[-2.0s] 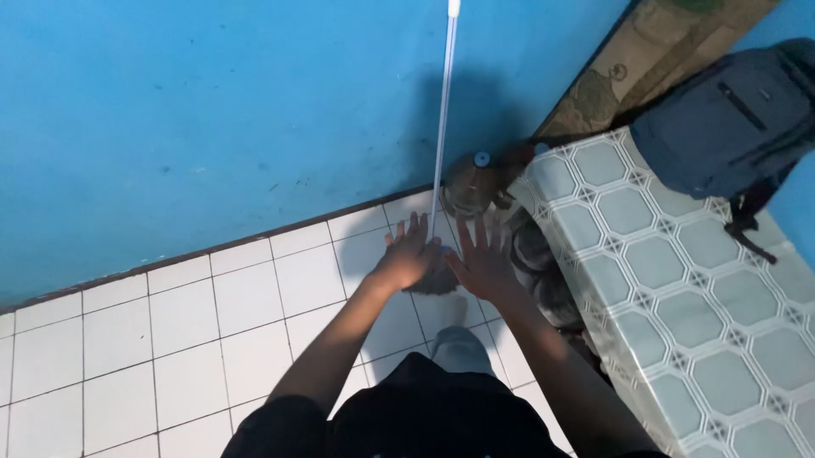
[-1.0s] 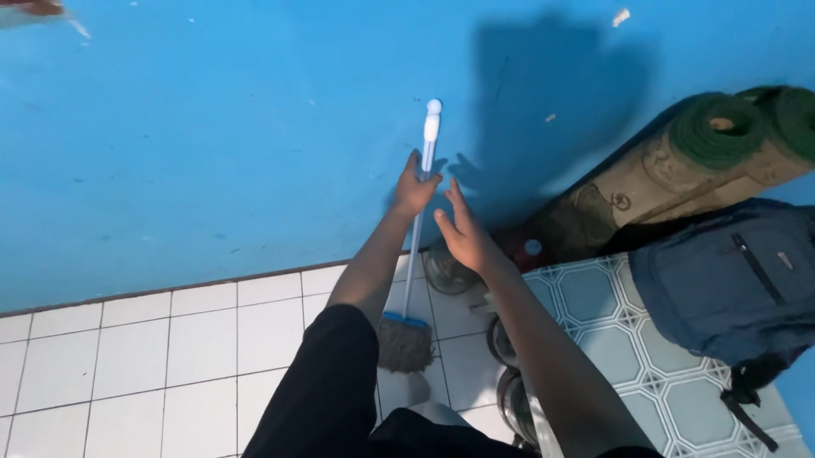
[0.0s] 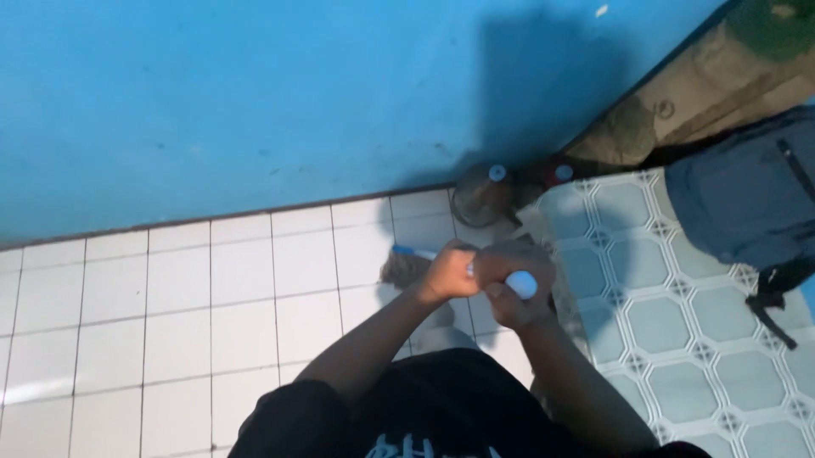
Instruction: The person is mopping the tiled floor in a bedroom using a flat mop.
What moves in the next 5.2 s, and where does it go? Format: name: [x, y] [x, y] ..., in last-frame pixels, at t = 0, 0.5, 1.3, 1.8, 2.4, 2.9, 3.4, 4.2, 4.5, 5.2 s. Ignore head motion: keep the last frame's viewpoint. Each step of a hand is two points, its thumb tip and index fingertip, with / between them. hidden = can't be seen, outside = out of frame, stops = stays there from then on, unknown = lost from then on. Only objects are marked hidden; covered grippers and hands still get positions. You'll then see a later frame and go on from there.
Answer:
string mop with blue and white handle: [425, 256] [379, 309] [411, 308] [431, 309] [452, 309] [479, 337] [489, 359] [489, 385] [482, 368] [462, 393]
left hand: [487, 282]/[481, 273] [460, 360]/[446, 358] [471, 387]/[462, 385] [479, 365]/[471, 363] [501, 359]/[496, 351] [527, 372]/[519, 363] [532, 397]/[536, 382] [538, 441]/[530, 429] [529, 432]/[523, 425] outside/[504, 451]
right hand: [489, 281]/[490, 281] outside/[444, 452] [446, 428]/[461, 431] [466, 403]/[474, 409] [484, 386]/[489, 389] [532, 387]/[529, 384] [529, 427]/[537, 428] outside outside outside

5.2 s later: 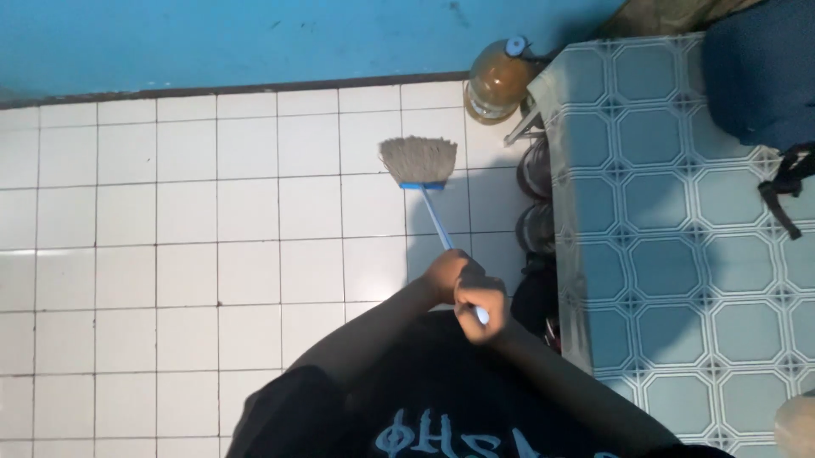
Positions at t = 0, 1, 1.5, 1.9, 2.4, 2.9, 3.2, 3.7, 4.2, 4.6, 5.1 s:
string mop with blue and white handle: [434, 216] [396, 280] [410, 258] [441, 289] [466, 296] [490, 306] [491, 322] [494, 302] [487, 330] [485, 307] [483, 332]
left hand: [478, 298]/[472, 289] [441, 365]/[438, 352] [443, 339]/[439, 333] [483, 360]/[476, 349] [506, 368]/[499, 360] [524, 374]/[516, 363] [528, 395]/[518, 391] [534, 373]/[523, 360] [532, 404]/[521, 399] [520, 371]/[513, 363] [523, 410]/[512, 404]
right hand: [459, 313]/[466, 312] [403, 420]/[425, 420] [404, 387]/[420, 388] [455, 408]/[468, 408] [493, 419]/[511, 419] [519, 422]/[530, 425] outside [527, 418]/[547, 419] outside [518, 431]/[537, 432] outside

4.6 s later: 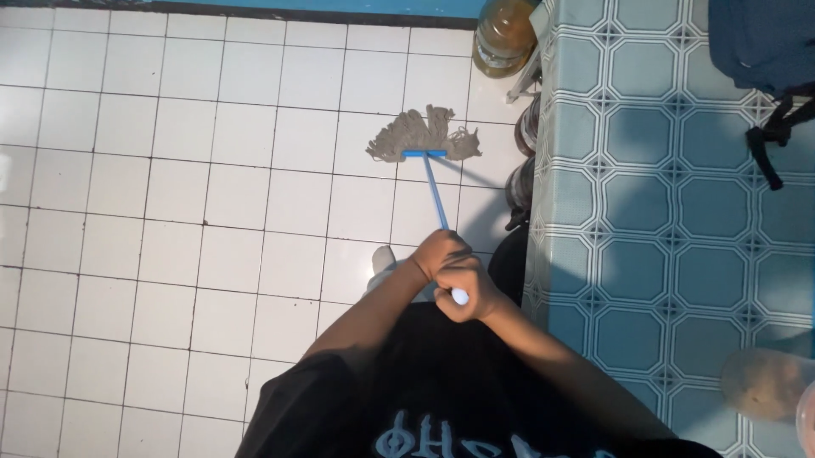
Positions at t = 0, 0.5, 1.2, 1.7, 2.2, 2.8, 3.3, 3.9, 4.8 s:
string mop with blue and white handle: [434, 188] [430, 215] [400, 248] [375, 266] [348, 318] [362, 294] [394, 353] [414, 316] [438, 321]
left hand: [467, 270]/[461, 262] [463, 306]/[454, 300] [445, 323]/[439, 311] [414, 340]/[408, 330] [395, 395]/[390, 383] [401, 362]/[394, 350] [436, 436]/[431, 420] [453, 379]/[444, 371] [468, 390]/[459, 384]
right hand: [442, 291]/[459, 292] [434, 335]/[453, 335] [411, 336]/[423, 342] [367, 374]/[378, 378] [341, 436]/[355, 445] [351, 403]/[362, 410] outside [423, 436]/[438, 441] [439, 447]/[455, 451]

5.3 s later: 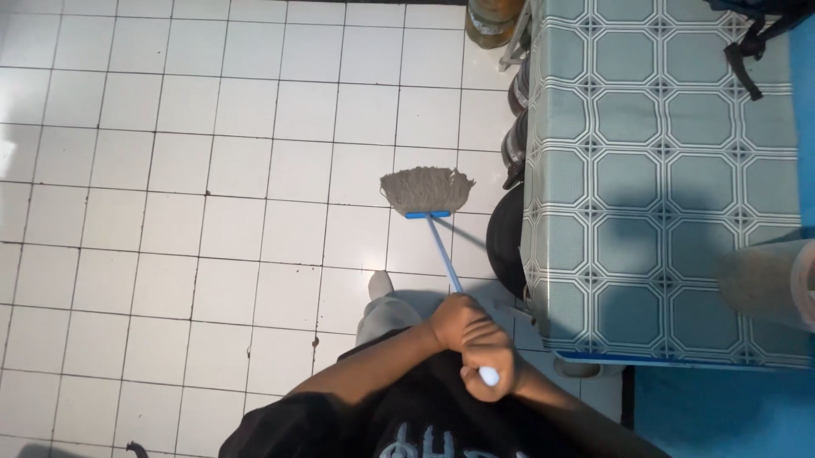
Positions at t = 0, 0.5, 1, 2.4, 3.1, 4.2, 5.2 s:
string mop with blue and white handle: [442, 249] [438, 221] [415, 276] [351, 321] [354, 342] [402, 352] [415, 367]
left hand: [492, 342]/[480, 331] [472, 285]/[464, 280] [460, 366]/[451, 353] [396, 411]/[389, 401] [392, 428]/[383, 417] [447, 439]/[437, 431] [465, 451]/[456, 438]
right hand: [470, 369]/[485, 369] [447, 306]/[461, 311] [431, 394]/[451, 397] [338, 456]/outside outside outside outside

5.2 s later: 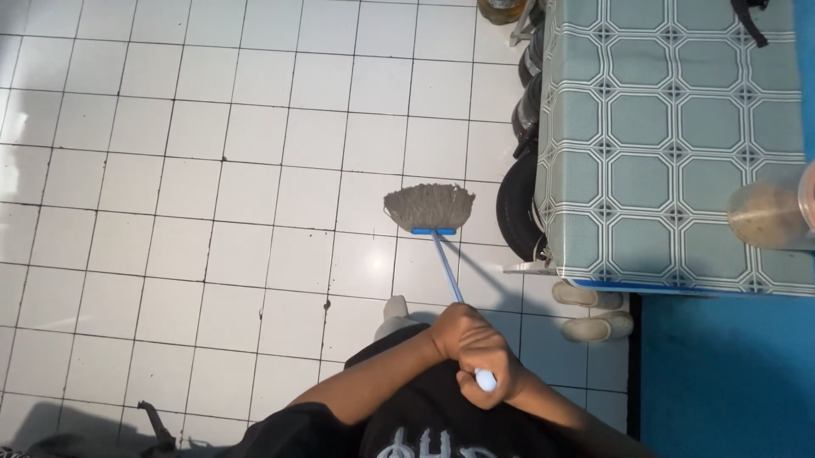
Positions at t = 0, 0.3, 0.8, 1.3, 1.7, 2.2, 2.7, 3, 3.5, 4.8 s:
string mop with blue and white handle: [446, 263] [445, 254] [450, 243] [454, 276] [453, 251] [445, 281] [432, 233] [424, 242] [405, 186] [442, 112]
left hand: [491, 350]/[481, 339] [485, 336]/[474, 330] [483, 327]/[474, 321] [498, 362]/[489, 356] [487, 329]/[480, 317] [494, 359]/[481, 355] [470, 313]/[461, 309] [469, 326]/[461, 319] [435, 272]/[431, 261] [464, 210]/[460, 200]
right hand: [466, 374]/[482, 373] [461, 357]/[476, 359] [465, 356]/[479, 358] [480, 401]/[499, 401] [468, 351]/[483, 354] [479, 401]/[499, 401] [452, 345]/[466, 344] [445, 354]/[461, 352] [404, 280]/[414, 282] [443, 196]/[456, 197]

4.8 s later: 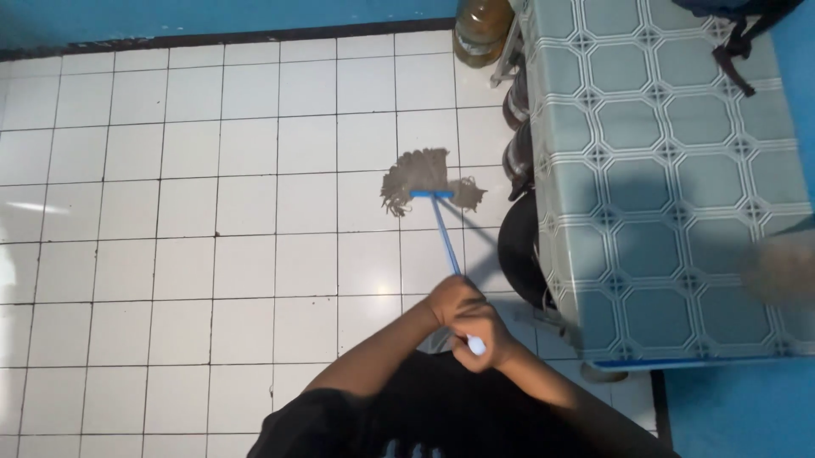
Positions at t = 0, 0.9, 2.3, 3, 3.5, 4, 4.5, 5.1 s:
string mop with blue and white handle: [443, 230] [456, 156] [405, 66] [413, 3] [430, 2] outside outside outside
left hand: [477, 321]/[471, 310] [492, 238]/[484, 228] [443, 150]/[440, 142] [453, 88]/[452, 81] [472, 87]/[470, 86] [466, 27]/[462, 29] [489, 42]/[484, 43] [478, 37]/[471, 44]
right hand: [458, 340]/[472, 341] [480, 242]/[493, 240] [408, 118]/[426, 117] [431, 54]/[442, 49] [453, 46]/[467, 46] outside [469, 24]/[486, 23] [454, 49]/[461, 50]

